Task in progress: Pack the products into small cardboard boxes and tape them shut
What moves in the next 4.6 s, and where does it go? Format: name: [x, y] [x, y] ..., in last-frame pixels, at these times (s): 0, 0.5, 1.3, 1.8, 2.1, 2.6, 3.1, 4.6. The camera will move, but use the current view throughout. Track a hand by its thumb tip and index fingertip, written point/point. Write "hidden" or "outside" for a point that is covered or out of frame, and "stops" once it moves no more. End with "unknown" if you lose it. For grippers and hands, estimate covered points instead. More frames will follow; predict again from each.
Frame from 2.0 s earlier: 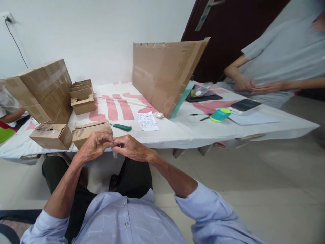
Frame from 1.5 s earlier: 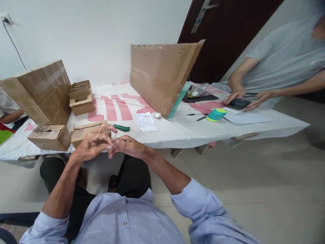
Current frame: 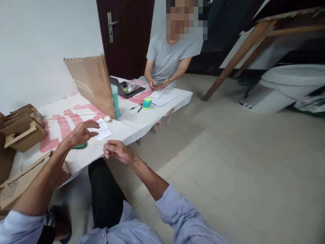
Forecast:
crumpled ball of clear tape: [108, 119] [109, 120] [112, 122] [94, 139] [62, 160] [37, 212] [32, 234] outside
left hand: [98, 133]/[101, 130] [112, 118]/[110, 118] [115, 127]/[113, 121] [98, 144]/[98, 138] [59, 164]/[70, 153] [35, 225]/[42, 190] outside/[35, 216] outside/[39, 221]
right hand: [107, 147]/[108, 151] [131, 151]/[131, 157] [120, 129]/[121, 132] [96, 143]/[99, 146] [76, 163]/[81, 165] [41, 200]/[50, 197] [40, 215]/[36, 221] [40, 222]/[40, 224]

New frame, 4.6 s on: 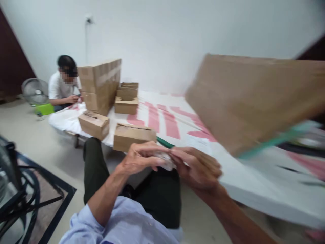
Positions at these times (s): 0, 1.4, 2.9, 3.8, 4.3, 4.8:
crumpled ball of clear tape: [165, 161] [133, 140] [238, 142] [228, 140] [224, 146] [220, 152]
left hand: [167, 164]/[168, 153] [138, 135]/[134, 135] [196, 156]/[197, 147] [195, 157]/[194, 150] [179, 141]/[182, 135] [118, 130]/[115, 124]

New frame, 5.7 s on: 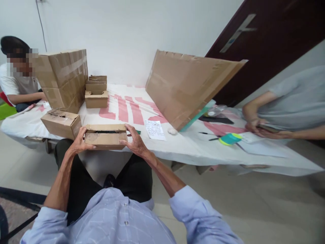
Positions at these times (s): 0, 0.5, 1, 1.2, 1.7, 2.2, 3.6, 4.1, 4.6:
small cardboard box with printed patch: [105, 137] [107, 135] [108, 139] [110, 138] [113, 139] [112, 138] [112, 138] [111, 133] [114, 134]
green canister: hidden hidden [109, 140] hidden hidden hidden [110, 136] [109, 133] [109, 133]
left hand: [96, 147]/[91, 128] [97, 148]/[92, 124] [97, 149]/[93, 127] [100, 150]/[94, 125] [103, 151]/[99, 126] [100, 147]/[97, 124] [104, 149]/[99, 123] [101, 145]/[94, 120] [104, 143]/[101, 118]
right hand: [119, 140]/[123, 124] [120, 142]/[121, 132] [129, 151]/[126, 154] [128, 137]/[129, 136] [129, 131]/[131, 127] [127, 126]/[128, 128] [115, 141]/[111, 136] [113, 140]/[109, 128] [112, 138]/[106, 132]

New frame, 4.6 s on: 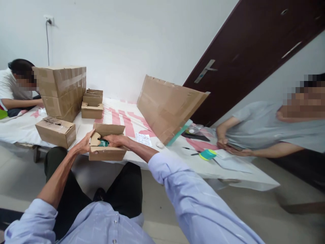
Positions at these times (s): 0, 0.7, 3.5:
small cardboard box with printed patch: [108, 144] [111, 141] [104, 136]
green canister: [104, 143] [107, 132] [109, 112]
left hand: [97, 152]/[97, 128] [99, 150]/[96, 125] [110, 117]/[105, 107]
right hand: [106, 148]/[101, 142] [112, 141]/[109, 128] [116, 115]/[113, 110]

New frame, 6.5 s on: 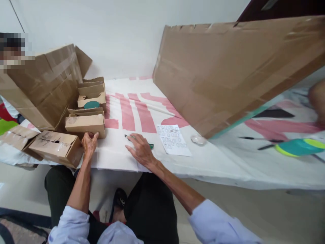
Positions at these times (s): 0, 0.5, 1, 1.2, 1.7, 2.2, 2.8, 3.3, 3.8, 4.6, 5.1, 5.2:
small cardboard box with printed patch: [86, 124] [88, 110] [91, 109] stops
small taped cardboard box: [56, 148] [56, 148] [56, 148] [56, 148] [67, 150] [95, 152] [120, 152] [119, 153] [106, 159] [110, 160] stops
left hand: [97, 133]/[93, 137] [99, 119]/[95, 123] unknown
right hand: [127, 145]/[125, 138] [143, 147]/[142, 141] [144, 147]/[143, 143] [144, 149]/[144, 145] [143, 149]/[143, 145] [127, 147]/[126, 139] [140, 147]/[136, 138] [142, 148]/[138, 140] [101, 171]/[101, 169] [104, 169]/[107, 170] [106, 168]/[107, 169] [106, 167]/[107, 168]

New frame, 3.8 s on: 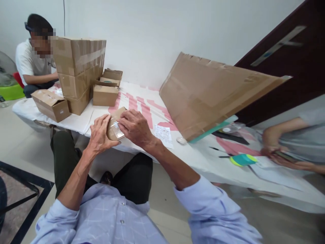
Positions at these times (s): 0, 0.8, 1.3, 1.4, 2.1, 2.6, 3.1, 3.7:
left hand: [118, 142]/[113, 115] [120, 143]/[115, 116] [120, 143]/[116, 117] [119, 143]/[116, 117] stops
right hand: [118, 123]/[116, 125] [119, 124]/[119, 128] [121, 123]/[119, 127] [121, 123]/[120, 127] [123, 123]/[121, 127] [123, 122]/[122, 127] [124, 124]/[122, 127] [123, 123]/[121, 125]

